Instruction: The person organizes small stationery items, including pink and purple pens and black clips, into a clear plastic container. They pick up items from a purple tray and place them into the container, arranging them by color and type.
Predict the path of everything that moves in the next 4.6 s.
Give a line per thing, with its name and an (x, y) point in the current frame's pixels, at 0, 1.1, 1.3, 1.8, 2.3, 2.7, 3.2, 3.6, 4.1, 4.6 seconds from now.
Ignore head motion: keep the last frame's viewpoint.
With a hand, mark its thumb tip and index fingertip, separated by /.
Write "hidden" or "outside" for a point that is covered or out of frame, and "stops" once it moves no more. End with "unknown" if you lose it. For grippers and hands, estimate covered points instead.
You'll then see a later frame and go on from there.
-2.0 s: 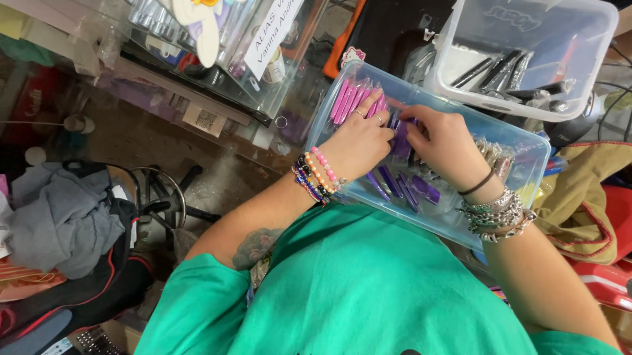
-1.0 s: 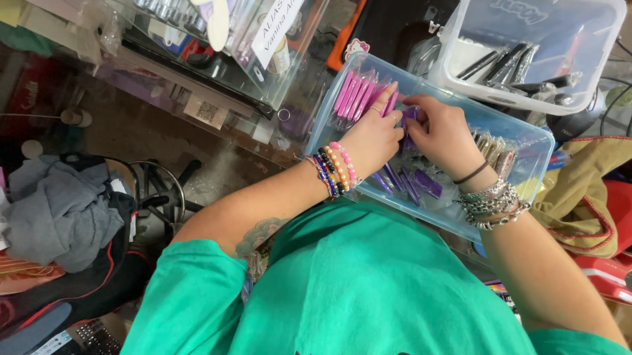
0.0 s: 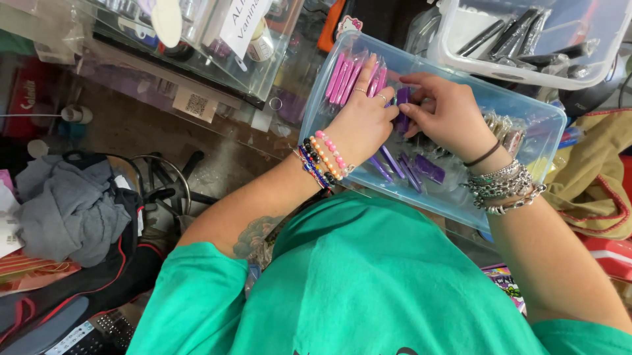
purple wrapped packet: hidden hidden hidden hidden (384, 163) (382, 163) (379, 164) (446, 132) (404, 101) (399, 119)
left hand: (384, 130)/(384, 128) (409, 148)/(398, 110) (405, 145)/(400, 100) (382, 118)/(389, 113) (392, 113)/(386, 118) (392, 107)/(387, 110) (388, 116)/(388, 115) (387, 123)/(389, 123) (382, 119)/(387, 122) (386, 111)/(382, 116)
right hand: (403, 108)/(398, 84) (425, 105)/(398, 87) (422, 105)/(398, 90) (410, 109)/(387, 76) (417, 111)/(403, 80) (380, 174)/(395, 162) (385, 172)/(396, 158) (447, 151)/(463, 149) (403, 104)/(413, 97) (394, 122)/(390, 106)

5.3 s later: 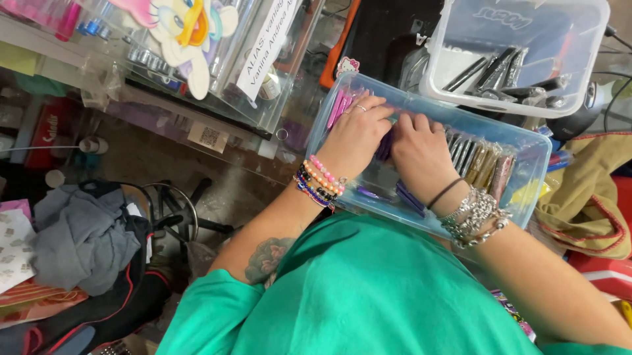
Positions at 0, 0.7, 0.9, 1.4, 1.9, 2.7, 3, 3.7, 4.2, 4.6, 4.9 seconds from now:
small bunch of purple packets: (409, 197) (409, 197) (409, 197) (409, 197) (409, 197) (408, 191) (413, 177) (398, 132) (389, 133) (404, 141) (404, 141)
left hand: (392, 128)/(391, 130) (366, 145)/(394, 144) (411, 173)/(398, 145) (408, 172)/(425, 131) (388, 149)/(405, 146) (375, 141)/(382, 137) (370, 148)/(398, 121) (373, 136)/(385, 135) (380, 163)/(408, 123) (392, 162)/(404, 138) (378, 154)/(389, 132)
right hand: (399, 144)/(403, 131) (464, 238)/(464, 209) (495, 252)/(483, 240) (525, 256)/(514, 248) (500, 226)/(485, 211) (413, 204)/(423, 199) (406, 187)/(426, 183) (392, 136)/(399, 120) (394, 135)/(402, 107) (495, 227)/(501, 176) outside

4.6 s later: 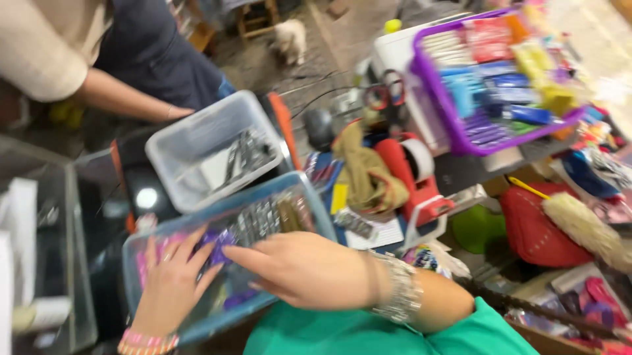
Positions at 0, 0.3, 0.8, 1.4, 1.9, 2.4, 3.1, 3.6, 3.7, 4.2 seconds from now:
stack of purple packets: (486, 133) (486, 133) (486, 133) (483, 129) (482, 133) (377, 197) (241, 230) (231, 235) stops
left hand: (220, 266)/(213, 243) (216, 264)/(210, 241) (196, 275)/(201, 247) (181, 276)/(186, 253) (218, 251)/(217, 236) (227, 245)/(227, 239) (229, 256)/(215, 236) (236, 274)/(240, 246) (240, 275)/(244, 244) (239, 267)/(234, 247)
right hand: (252, 288)/(227, 251) (511, 162)/(487, 145) (493, 137)/(489, 118) (496, 149)/(477, 124) (490, 148)/(473, 129) (346, 233)/(347, 197) (240, 229)/(250, 224) (290, 232)/(280, 217) (380, 209)/(363, 194) (497, 124)/(482, 116)

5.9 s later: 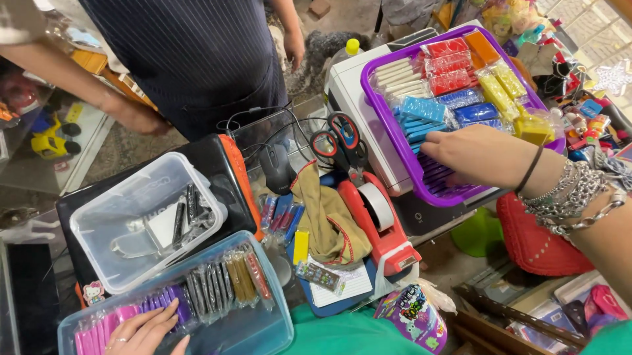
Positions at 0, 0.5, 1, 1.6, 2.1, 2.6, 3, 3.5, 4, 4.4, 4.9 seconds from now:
thick stack of purple packets: (437, 174) (433, 166) (428, 171) (438, 170) (448, 166) (328, 281) (155, 336) (158, 332) (171, 330) (168, 329) (389, 284)
right hand: (454, 185)/(436, 158) (424, 184)/(413, 155) (425, 189)/(437, 170) (439, 182)/(426, 163) (464, 175)/(436, 148) (326, 267)/(311, 227) (147, 308)/(159, 315) (141, 321)/(156, 314) (167, 319)/(182, 310) (165, 318)/(176, 313) (397, 263)/(437, 205)

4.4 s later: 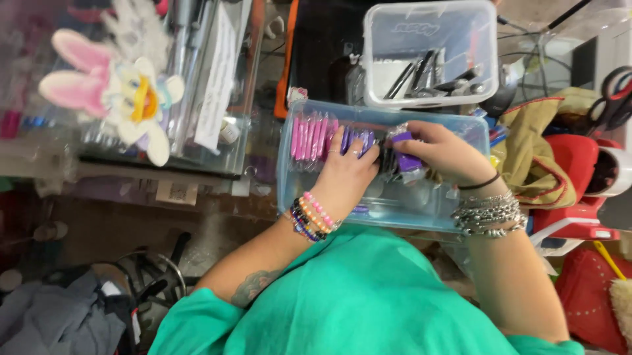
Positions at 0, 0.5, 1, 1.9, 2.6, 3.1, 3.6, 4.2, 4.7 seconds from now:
thick stack of purple packets: (406, 154) outside (468, 180) (383, 155) (395, 158) (390, 160) (374, 158) stops
left hand: (373, 168)/(371, 165) (363, 193)/(373, 169) (371, 201)/(377, 167) (374, 197)/(372, 167) (359, 170)/(368, 151) (346, 171)/(349, 154) (359, 177)/(368, 134) (356, 175)/(357, 154) (359, 179)/(365, 154)
right hand: (394, 146)/(393, 148) outside (441, 178)/(434, 159) (392, 139)/(388, 126) (408, 151)/(398, 133) (399, 145)/(392, 135) (365, 137)/(361, 119) (385, 178)/(384, 129) (390, 176)/(386, 130)

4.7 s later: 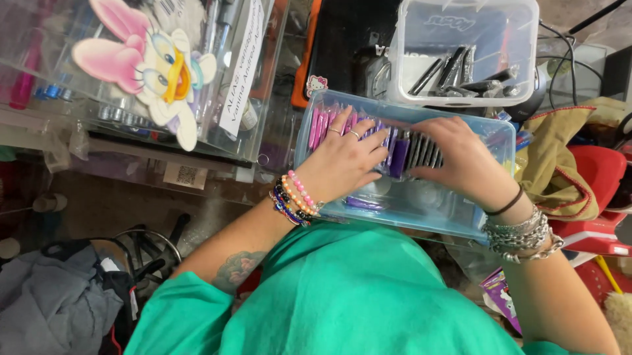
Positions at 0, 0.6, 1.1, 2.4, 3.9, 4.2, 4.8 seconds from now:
left hand: (376, 176)/(385, 151) (379, 177)/(400, 168) (382, 173)/(385, 166) (409, 172)/(405, 160) (411, 167)/(409, 168) (402, 173)/(401, 166) (415, 177)/(415, 154)
right hand: (410, 176)/(410, 127) (402, 187)/(403, 129) (407, 190)/(404, 169) (419, 195)/(411, 172) (416, 172)/(422, 159) (406, 197)/(417, 156) (410, 183)/(416, 143)

